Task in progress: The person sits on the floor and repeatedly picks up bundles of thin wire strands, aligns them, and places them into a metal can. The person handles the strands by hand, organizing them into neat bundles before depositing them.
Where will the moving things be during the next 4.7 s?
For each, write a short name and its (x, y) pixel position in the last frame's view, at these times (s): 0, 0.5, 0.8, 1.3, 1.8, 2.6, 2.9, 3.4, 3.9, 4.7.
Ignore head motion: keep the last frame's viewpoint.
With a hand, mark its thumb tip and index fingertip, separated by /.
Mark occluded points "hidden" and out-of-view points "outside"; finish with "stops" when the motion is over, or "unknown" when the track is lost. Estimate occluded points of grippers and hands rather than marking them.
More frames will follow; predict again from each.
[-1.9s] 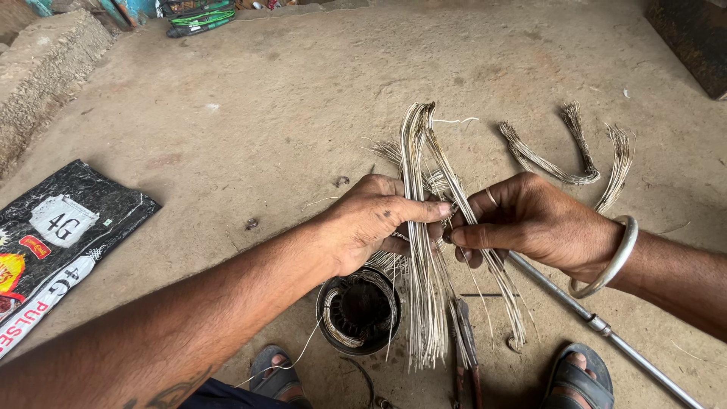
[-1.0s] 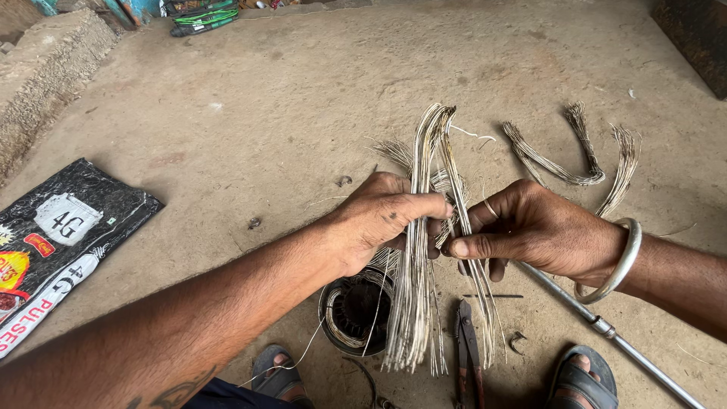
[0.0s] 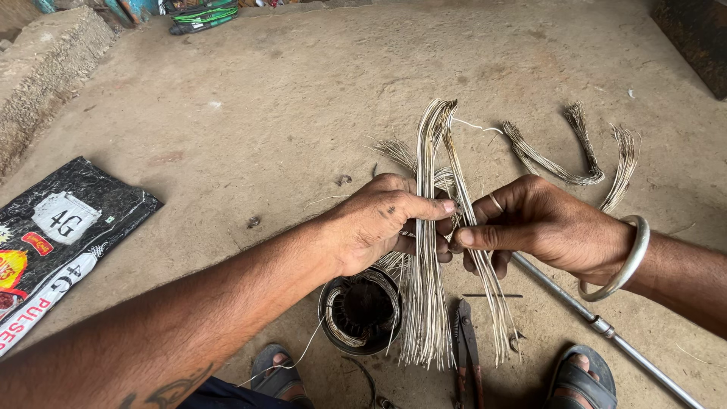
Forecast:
U-shaped silver wire bundle with a white tie: (426, 191) (427, 190) (426, 176) (427, 188) (427, 189) (427, 190) (422, 184) (429, 186) stops

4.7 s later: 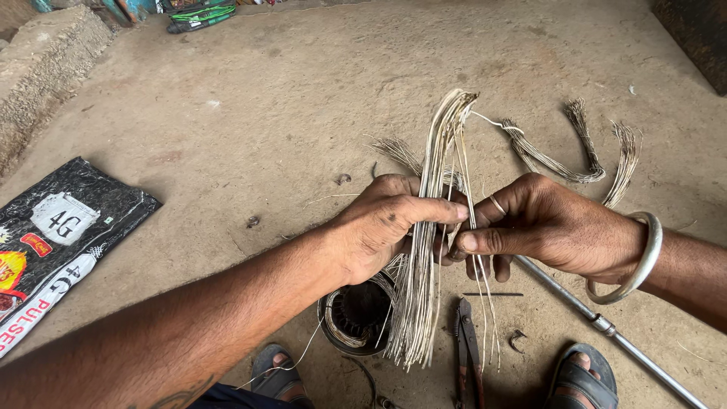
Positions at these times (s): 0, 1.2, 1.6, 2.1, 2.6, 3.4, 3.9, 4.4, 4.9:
U-shaped silver wire bundle with a white tie: (432, 185) (437, 181) (436, 179) (398, 183) (435, 127) (406, 137) (411, 118) (427, 118) (406, 102)
left hand: (460, 211)/(461, 225) (462, 200)/(460, 225) (455, 194)/(455, 209) (412, 165)/(419, 184) (404, 144)/(403, 193) (379, 157)/(370, 202) (380, 146)/(373, 193) (395, 142)/(396, 194) (391, 147)/(425, 185)
right hand: (468, 245)/(450, 244) (471, 247)/(454, 254) (471, 240)/(460, 251) (485, 210)/(478, 224) (521, 157)/(521, 158) (502, 134)/(493, 130) (501, 136)/(482, 114) (484, 133)/(460, 151) (496, 104)/(490, 137)

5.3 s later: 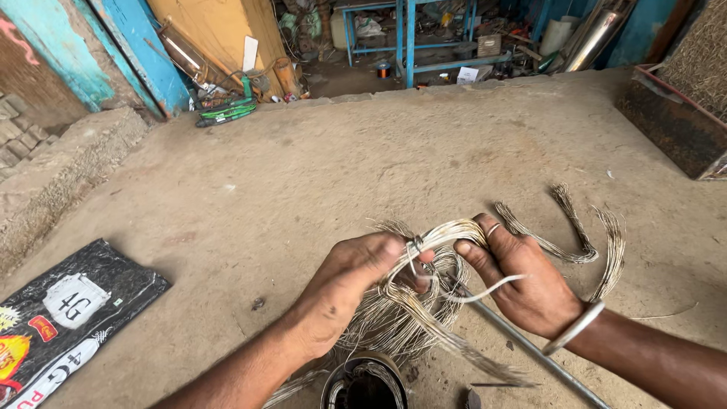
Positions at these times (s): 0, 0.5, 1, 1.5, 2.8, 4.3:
U-shaped silver wire bundle with a white tie: (432, 239) (423, 254) (420, 254) (440, 262) (440, 325) (421, 281)
left hand: (394, 243)/(425, 264) (419, 282)/(410, 268) (421, 281)/(420, 254) (399, 294)/(384, 282) (324, 290)/(348, 334) (416, 349)/(422, 308)
right hand: (461, 250)/(461, 241) (455, 271)/(461, 259) (462, 280)/(456, 282) (481, 286)/(481, 291) (482, 312)/(460, 294) (472, 296)/(483, 319)

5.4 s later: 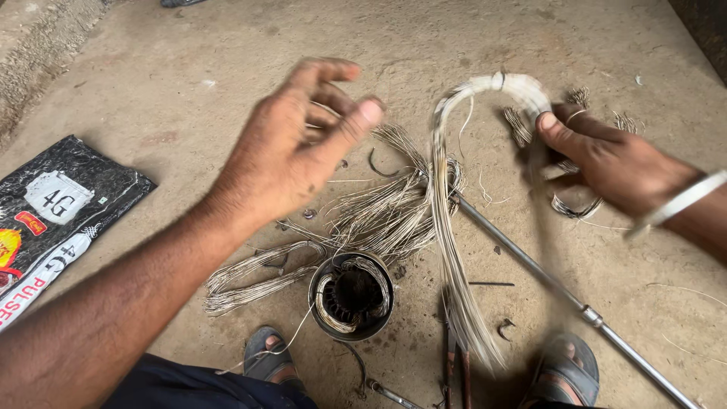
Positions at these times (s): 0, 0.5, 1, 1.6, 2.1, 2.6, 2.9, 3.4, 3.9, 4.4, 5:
U-shaped silver wire bundle with a white tie: (449, 125) (440, 225) stops
silver wire coil bundle with cut ends: (329, 317) (329, 317) (329, 317) (321, 290) (341, 302) (363, 314) (366, 317) hidden hidden hidden hidden
dark round metal can (motor stator): (351, 295) (351, 295) (353, 294) (334, 282) (366, 259) (361, 285) (368, 288) (367, 293) (387, 314) (391, 342) (400, 331)
left hand: (377, 119)/(356, 79) (317, 170)/(319, 147) (316, 344)/(320, 311) (333, 330)/(335, 301) (387, 294)/(385, 273) (392, 241)/(372, 235) (406, 252)/(377, 236) (411, 274)/(374, 258) (410, 269)/(376, 271) (430, 306)/(392, 298) (412, 277)/(379, 293)
right hand: (535, 137)/(521, 133) (513, 201)/(505, 188) (364, 258)/(376, 247) (328, 269)/(328, 238) (360, 260)/(354, 225) (386, 270)/(385, 266) (339, 338)/(362, 323) (344, 347)/(357, 345) (360, 361)/(369, 351) (348, 387)/(361, 376) (367, 371)/(378, 372)

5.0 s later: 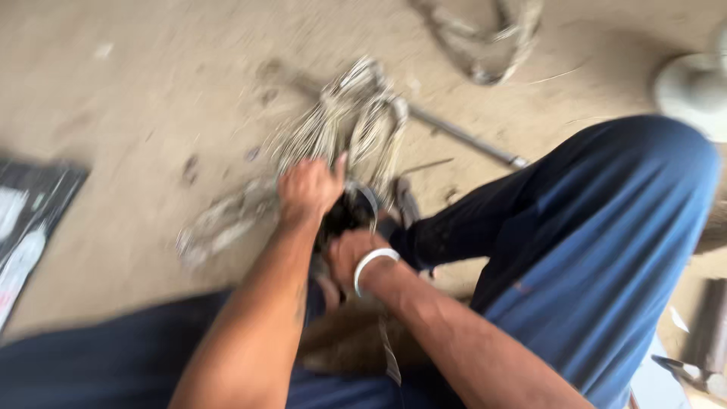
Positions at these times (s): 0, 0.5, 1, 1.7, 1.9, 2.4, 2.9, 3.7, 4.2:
silver wire coil bundle with cut ends: hidden hidden (372, 246) (343, 285) (337, 282) (395, 295) outside (320, 61) (347, 28)
dark round metal can (motor stator): (346, 210) (336, 214) (329, 222) (327, 231) (325, 225) (311, 225) (318, 200) (259, 125) (259, 125)
left hand: (347, 161)/(324, 189) (355, 171)/(321, 191) (353, 209)/(319, 197) (366, 207)/(333, 219) (359, 196)/(340, 215) (330, 168)/(311, 198) (315, 143)/(302, 156) (330, 74)/(336, 67) (337, 69)/(337, 60)
right hand: (329, 256)/(341, 256) (321, 267)/(336, 260) (331, 281)/(344, 278) (353, 306)/(373, 289) (343, 298)/(377, 298) (424, 351)/(457, 350) outside (362, 131)/(363, 118) (389, 112)/(390, 92)

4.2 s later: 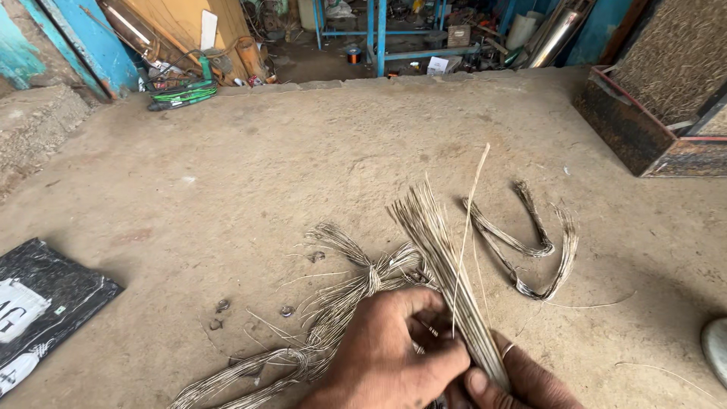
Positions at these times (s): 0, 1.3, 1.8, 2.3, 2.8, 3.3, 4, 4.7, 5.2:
silver wire coil bundle with cut ends: (457, 290) (449, 264) (445, 261) (439, 258) (436, 263) (441, 261) (447, 252) (419, 299) (424, 293)
left hand: (460, 352)/(455, 335) (422, 266)/(427, 273) (416, 255)/(421, 262) (395, 256)/(407, 264) (409, 261)/(417, 274) (413, 259)/(421, 269) (412, 251)/(416, 260) (407, 283)/(404, 290) (412, 296)/(408, 292)
right hand: (480, 365)/(475, 332) (465, 305)/(455, 297) (463, 302)/(452, 298) (463, 302)/(452, 293) (459, 303)/(450, 293) (465, 302)/(459, 291) (469, 284)/(459, 302) (422, 335)/(414, 330) (420, 344)/(417, 333)

